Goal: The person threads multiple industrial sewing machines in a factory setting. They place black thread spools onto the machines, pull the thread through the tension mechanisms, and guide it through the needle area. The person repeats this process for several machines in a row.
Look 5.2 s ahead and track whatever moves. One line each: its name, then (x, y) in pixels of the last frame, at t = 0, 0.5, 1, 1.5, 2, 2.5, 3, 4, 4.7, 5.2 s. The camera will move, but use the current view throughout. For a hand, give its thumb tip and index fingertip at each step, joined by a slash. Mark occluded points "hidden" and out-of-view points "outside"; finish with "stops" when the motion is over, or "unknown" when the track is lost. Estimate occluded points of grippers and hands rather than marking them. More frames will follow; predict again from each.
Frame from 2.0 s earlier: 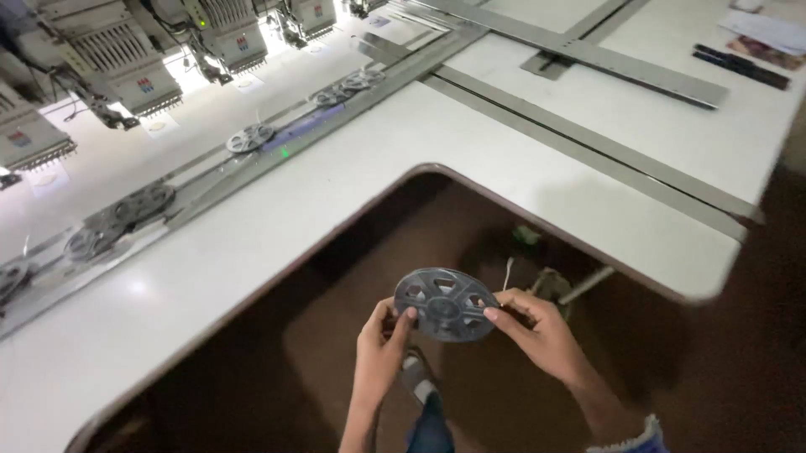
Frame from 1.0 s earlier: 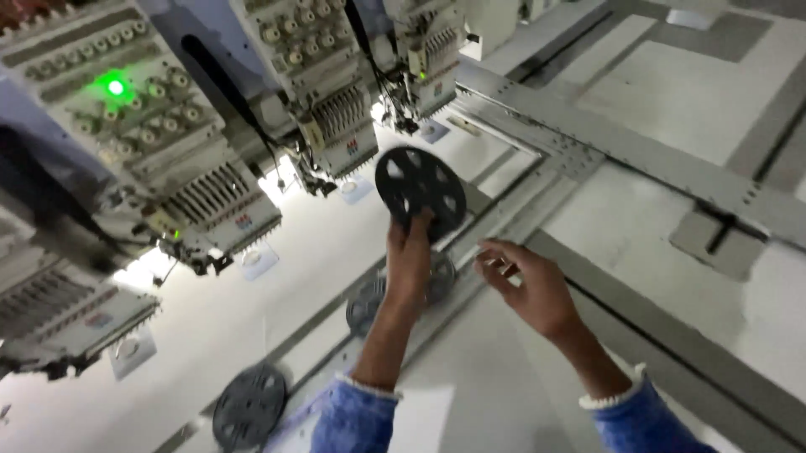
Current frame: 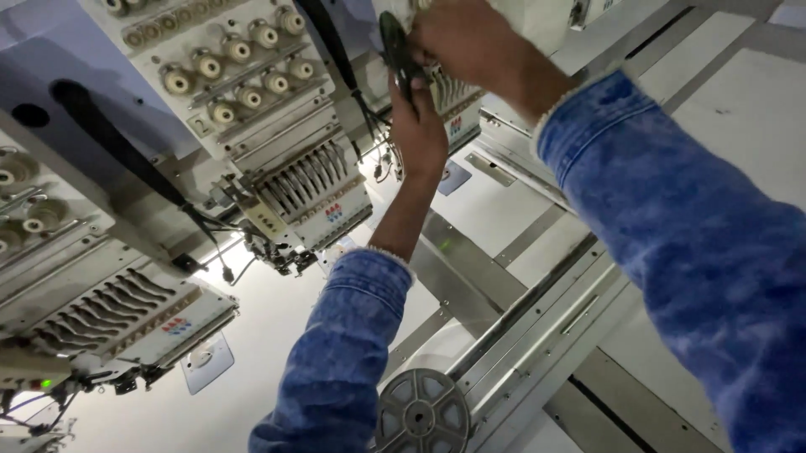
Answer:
black plastic reel: (399, 58) (405, 55) (410, 50) (407, 38) (424, 45) (429, 41) (428, 41) (437, 37) (438, 57) (438, 57)
thin white sequin strip: hidden hidden hidden hidden hidden hidden (467, 110) hidden hidden (429, 158)
left hand: (413, 83)/(396, 60) (431, 79)/(398, 53) (440, 67)/(393, 31) (433, 54)/(394, 25) (431, 63)/(410, 27) (413, 54)/(407, 24) (416, 61)/(407, 22) (425, 43)/(420, 30) (469, 173)/(474, 170) (422, 169)/(423, 164)
right hand: (421, 63)/(428, 62) (423, 45)/(420, 46) (421, 49)/(418, 37) (421, 49)/(418, 44) (429, 41)/(419, 17) (447, 131)/(457, 94) (440, 129)/(452, 80) (446, 87)/(463, 106) (463, 199)/(460, 205) (463, 185)/(456, 194)

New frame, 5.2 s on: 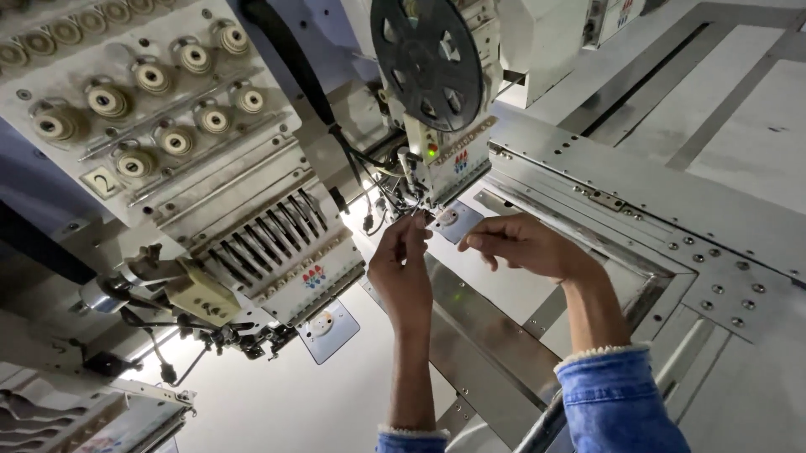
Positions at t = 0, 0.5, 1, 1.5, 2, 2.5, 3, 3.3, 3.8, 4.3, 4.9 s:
thin white sequin strip: (426, 208) (422, 236) (404, 241) (413, 240) (415, 246) (419, 246) (415, 214) stops
left hand: (418, 222)/(419, 215) (414, 238)/(419, 239) (403, 242)/(407, 244) (400, 251)/(404, 254) (409, 258)/(412, 262) (411, 254)/(415, 259) (404, 242)/(413, 246) stops
right hand: (473, 240)/(464, 252) (435, 247)/(431, 257) (420, 245)/(413, 243) (423, 240)/(418, 240) (420, 255)/(416, 253) (432, 240)/(430, 243) (427, 237)/(432, 241) (427, 230)/(428, 236) stops

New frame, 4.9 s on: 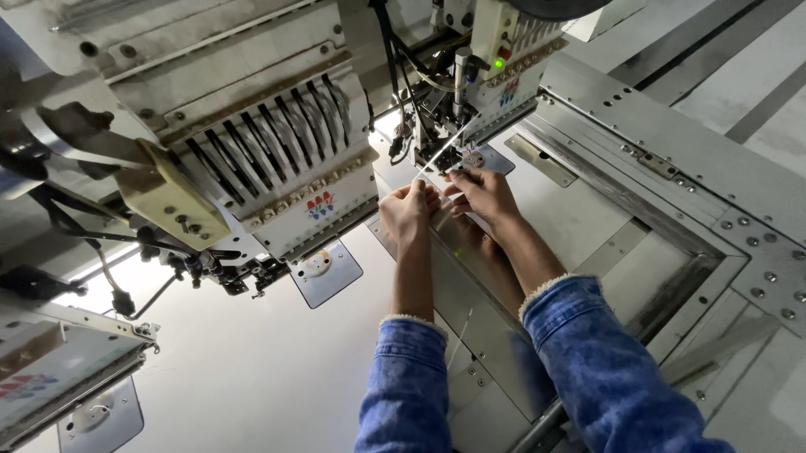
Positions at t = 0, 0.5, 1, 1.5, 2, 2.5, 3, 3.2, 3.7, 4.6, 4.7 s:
left hand: (425, 182)/(433, 186) (427, 178)/(432, 183) (432, 178)/(434, 183) (430, 178)/(432, 182) (440, 174)/(437, 176) (433, 174)/(434, 177) stops

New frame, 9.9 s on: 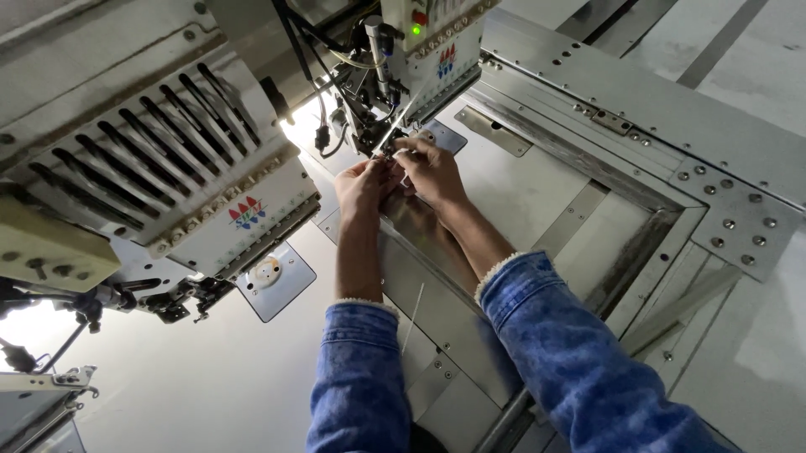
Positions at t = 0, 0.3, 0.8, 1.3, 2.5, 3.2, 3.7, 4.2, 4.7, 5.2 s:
right hand: (399, 152)/(396, 143) (398, 153)/(394, 147) (401, 152)/(396, 142) (396, 151)/(393, 144) (394, 152)/(399, 153) (393, 151)/(399, 154) (394, 155)/(395, 164) (390, 146)/(401, 150) (417, 133)/(424, 141) (390, 151)/(404, 152)

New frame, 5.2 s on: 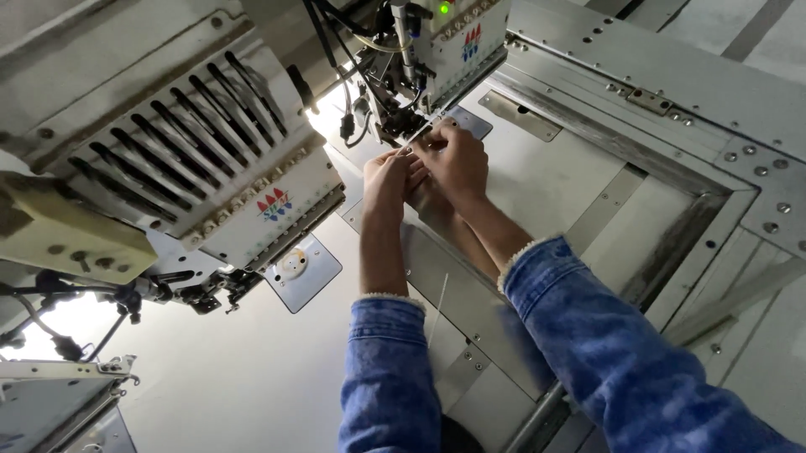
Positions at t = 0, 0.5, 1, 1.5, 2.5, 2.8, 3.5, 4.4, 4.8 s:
black plastic reel: hidden hidden hidden (539, 334) (561, 306) (583, 330) (596, 352) (604, 432) (582, 387)
left hand: (409, 155)/(415, 154) (406, 148)/(412, 152) (412, 149)/(416, 145) (473, 201)/(467, 197) (520, 330)/(506, 323) (528, 331)/(517, 316) (585, 378)/(541, 336) (625, 401)/(586, 341) (535, 328)/(587, 331)
right hand: (412, 142)/(426, 142) (467, 104)/(468, 111) (495, 107)/(503, 113) (546, 101)/(558, 74) (616, 286)/(603, 258) (697, 334)/(628, 210) (678, 418)/(668, 236) (711, 357)/(691, 342) (713, 349)/(685, 332)

